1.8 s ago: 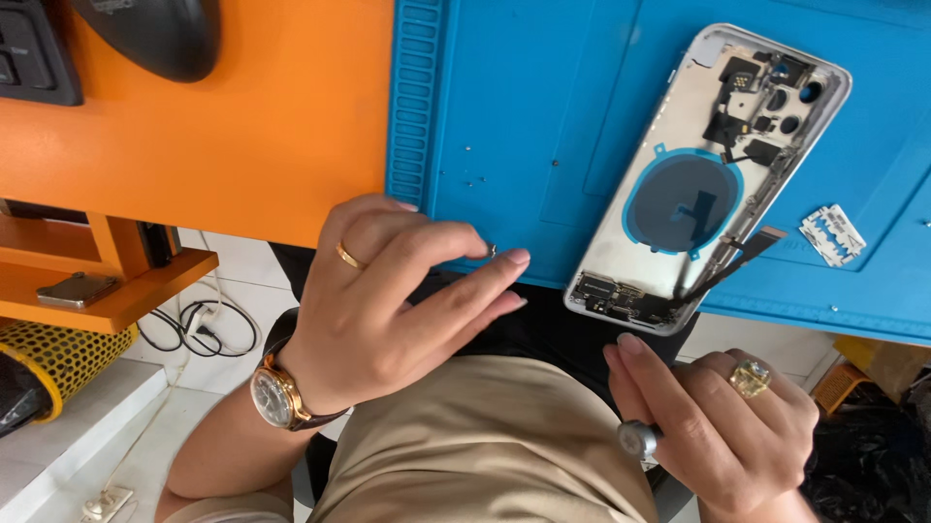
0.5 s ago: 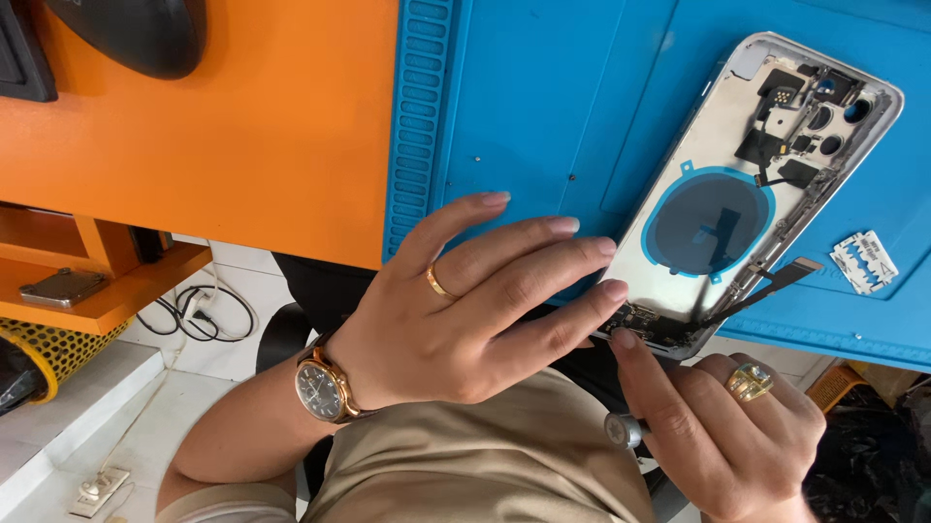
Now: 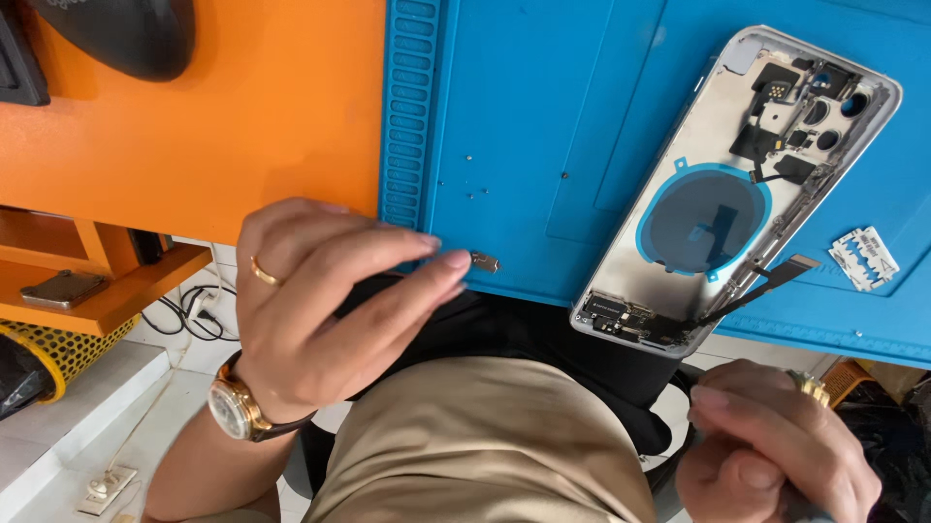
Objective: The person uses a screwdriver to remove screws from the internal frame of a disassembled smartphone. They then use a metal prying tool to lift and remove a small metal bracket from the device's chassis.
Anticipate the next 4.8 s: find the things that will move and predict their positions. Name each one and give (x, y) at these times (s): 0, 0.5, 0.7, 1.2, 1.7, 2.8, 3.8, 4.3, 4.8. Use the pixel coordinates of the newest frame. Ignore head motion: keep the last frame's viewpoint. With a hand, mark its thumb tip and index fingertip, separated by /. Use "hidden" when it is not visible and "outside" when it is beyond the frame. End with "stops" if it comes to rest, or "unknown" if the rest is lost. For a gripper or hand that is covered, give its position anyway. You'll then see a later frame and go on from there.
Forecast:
gray precision screwdriver: (793, 506) (765, 521) (774, 521) (718, 516) (669, 512) (636, 457) (636, 435) (663, 454) (672, 464)
small silver metal bracket: (484, 263) (492, 274) (492, 274) (593, 447) (611, 386) (620, 336) (622, 336) (629, 336) (630, 332)
open silver smartphone chassis: (732, 193) (732, 193) (732, 193) (732, 193) (732, 193) (744, 194) stops
left hand: (463, 264)/(471, 254) (484, 258)/(472, 266) (458, 243)/(455, 270) (578, 419)/(559, 434) (568, 408)/(576, 358) (591, 361)/(612, 328) (596, 371)/(607, 329) (620, 325)/(600, 335) (610, 324)/(601, 340)
right hand: (760, 458)/(719, 395) (729, 438)/(679, 392) (738, 446)/(688, 396) (607, 438)/(600, 428) (619, 394)/(635, 379) (619, 373)/(622, 351) (640, 363)/(634, 338) (645, 365)/(645, 359) (647, 377)/(639, 368)

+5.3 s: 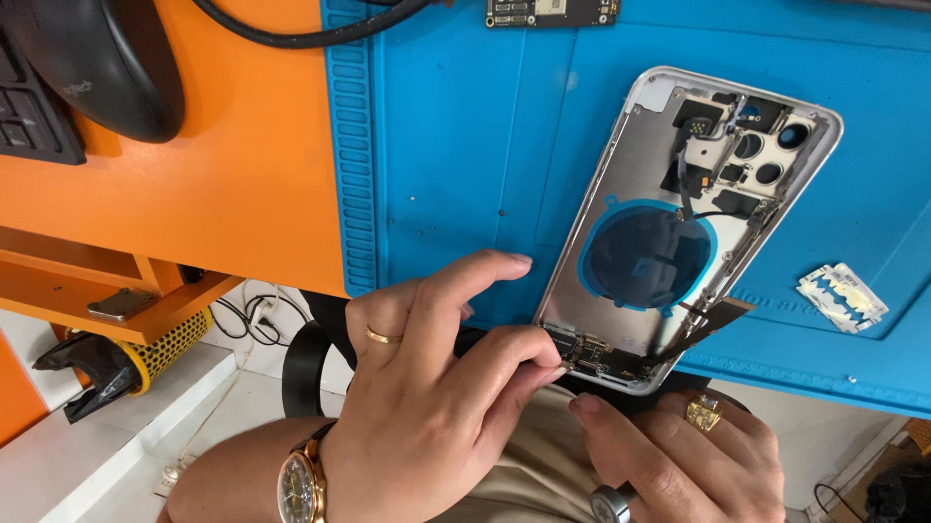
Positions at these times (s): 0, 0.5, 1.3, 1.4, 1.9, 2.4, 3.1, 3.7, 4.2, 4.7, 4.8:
gray precision screwdriver: (612, 503) (586, 479) (611, 510) (629, 512) outside outside outside outside (554, 330) (570, 316) (618, 377)
small silver metal bracket: (567, 365) (567, 362) (562, 363) (561, 361) (561, 367) (487, 292) (495, 280) stops
left hand: (548, 359)/(538, 373) (546, 352)/(533, 366) (542, 346)/(520, 369) (539, 347)/(525, 375) (545, 346)/(522, 370) (477, 309)/(470, 306) (273, 331)/(236, 237) (256, 308)/(247, 219) (242, 271)/(238, 192) (246, 264)/(262, 219) (246, 267)/(275, 219)
right hand: (602, 410)/(584, 394) (588, 407)/(578, 376) (591, 479)/(599, 396) (606, 462)/(616, 396) (638, 430)/(620, 410) (669, 473)/(660, 452) outside/(614, 521) outside (481, 341)/(548, 252) (506, 319)/(559, 240) (536, 393)/(592, 285)

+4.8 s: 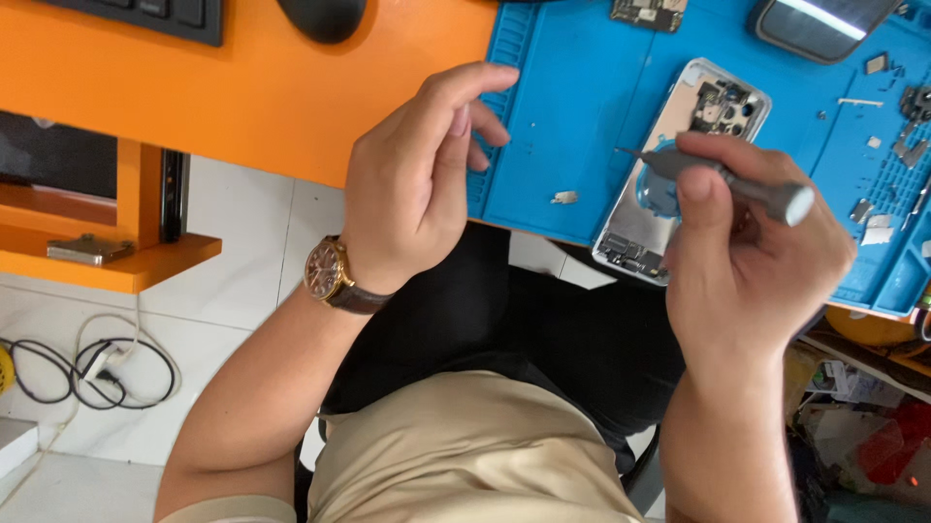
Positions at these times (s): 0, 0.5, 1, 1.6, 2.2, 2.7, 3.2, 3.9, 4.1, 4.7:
gray precision screwdriver: (724, 180) (652, 360) (700, 318) (681, 280) (667, 286) (658, 279) (723, 312) (688, 303) (686, 304) (687, 313)
open silver smartphone chassis: (681, 171) (681, 171) (681, 171) (681, 171) (681, 171) (681, 171) (681, 171) (669, 168) (668, 168) (662, 165)
left hand: (467, 123)/(506, 89) (560, 322)/(562, 236) (562, 256)/(567, 240) (559, 242)/(578, 224) (551, 218)/(577, 212) (554, 229)/(576, 214) (583, 254)/(578, 205) (595, 236)/(612, 203) (595, 233)/(606, 204) (595, 220)/(604, 186)
right hand: (693, 182)/(685, 154) (645, 397)/(623, 318) (711, 341)/(650, 277) (714, 290)/(653, 258) (690, 284)/(649, 262) (680, 279)/(642, 260) (734, 293)/(718, 290) (687, 290)/(675, 286) (683, 291)/(676, 286) (658, 310)/(653, 281)

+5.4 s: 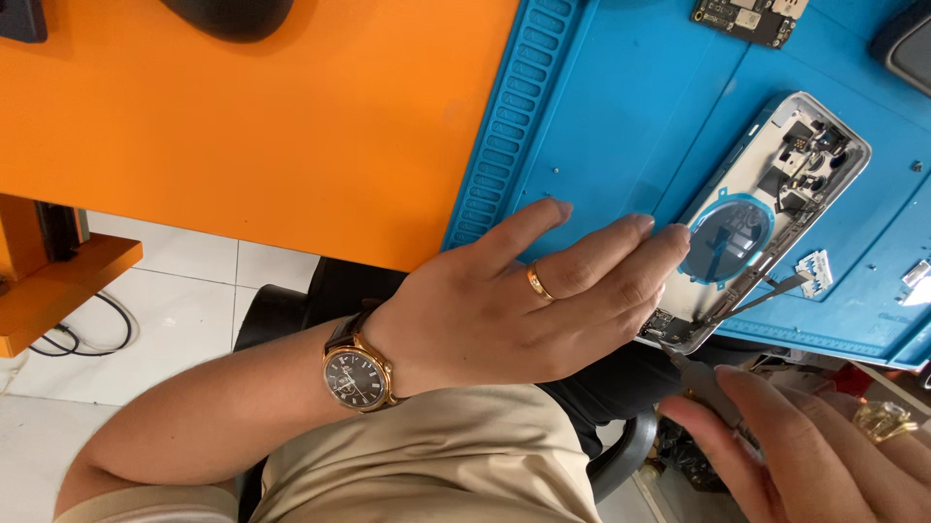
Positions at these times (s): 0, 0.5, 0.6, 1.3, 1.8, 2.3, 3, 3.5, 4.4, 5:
gray precision screwdriver: (716, 400) (706, 392) (692, 381) (682, 369) (691, 368) outside outside outside (895, 394) (848, 340)
open silver smartphone chassis: (746, 225) (750, 223) (749, 224) (761, 231) (762, 236) (761, 240) (779, 238) (774, 241) (756, 219) (764, 218)
left hand: (655, 317)/(674, 258) (660, 316)/(677, 256) (659, 316)/(673, 256) (665, 309)/(680, 279) (667, 335)/(697, 291) (665, 336)/(695, 307) (688, 338)/(683, 297) (689, 334)/(685, 303) (696, 349)/(708, 288) (704, 349)/(716, 288)
right hand: (670, 429)/(728, 370) (668, 433)/(746, 402) (672, 428)/(735, 396) (647, 407)/(733, 405) (660, 400)/(723, 401) (915, 427)/(904, 402) outside outside (851, 344)/(854, 331) (838, 324)/(821, 312)

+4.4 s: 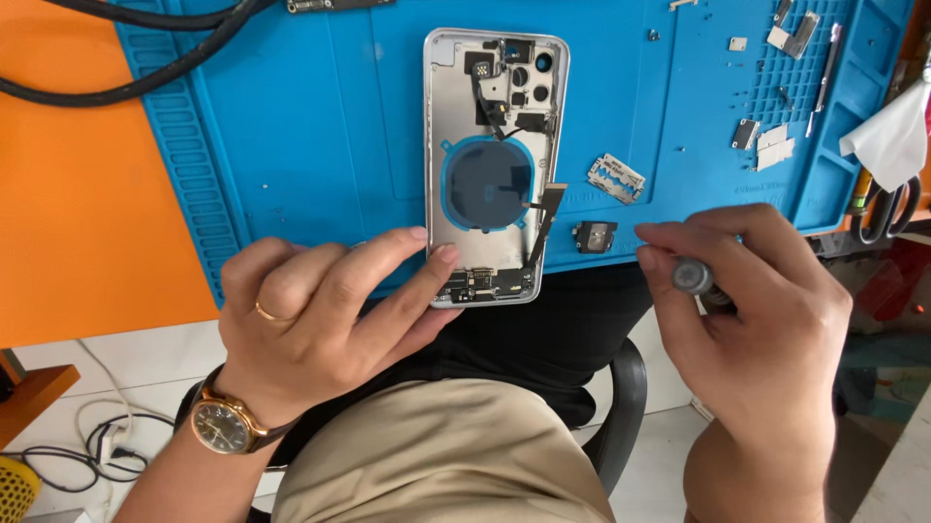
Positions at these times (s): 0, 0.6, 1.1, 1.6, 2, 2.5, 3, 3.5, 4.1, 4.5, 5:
gray precision screwdriver: (698, 282) (646, 244) (671, 218) (730, 247) (690, 277) (669, 273) (681, 309) (751, 303) (763, 308) (760, 314) (706, 289)
small black and silver speaker module: (594, 237) (591, 237) (596, 235) (596, 235) (596, 235) (594, 242) (558, 280) (604, 271) (619, 280) (617, 281) (605, 264)
left hand: (467, 309)/(451, 250) (473, 307)/(456, 247) (471, 307)/(449, 250) (471, 306)/(450, 251) (473, 305)/(450, 249) (468, 312)/(448, 250) (455, 311)/(441, 252) (503, 272)/(485, 280) (506, 252)/(481, 288) (514, 256)/(480, 283) (518, 258)/(479, 283)
right hand: (646, 247)/(643, 233) (634, 232)/(610, 227) (666, 200)/(652, 207) (692, 212)/(680, 201) (700, 240)/(668, 213) (611, 242)/(626, 222) (578, 269)/(582, 265) (625, 269)/(632, 249) (639, 277)/(644, 255) (636, 279)/(644, 257) (624, 256)/(629, 247)

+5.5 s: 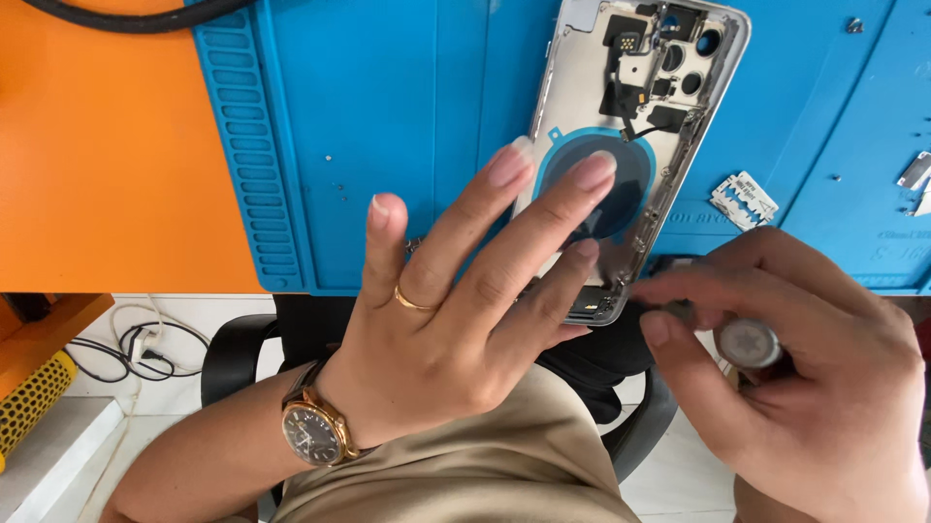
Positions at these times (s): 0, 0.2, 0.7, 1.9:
gray precision screwdriver: (751, 346) (690, 320) (695, 298) (709, 298)
small black and silver speaker module: (644, 302) (603, 296) (597, 295) hidden
left hand: (602, 262)/(602, 242) (604, 258)/(594, 241) (606, 300)/(604, 227) (591, 275)/(622, 251)
right hand: (656, 295)/(647, 273) (628, 297)/(628, 273) (627, 292)/(623, 288) (630, 285)/(619, 289)

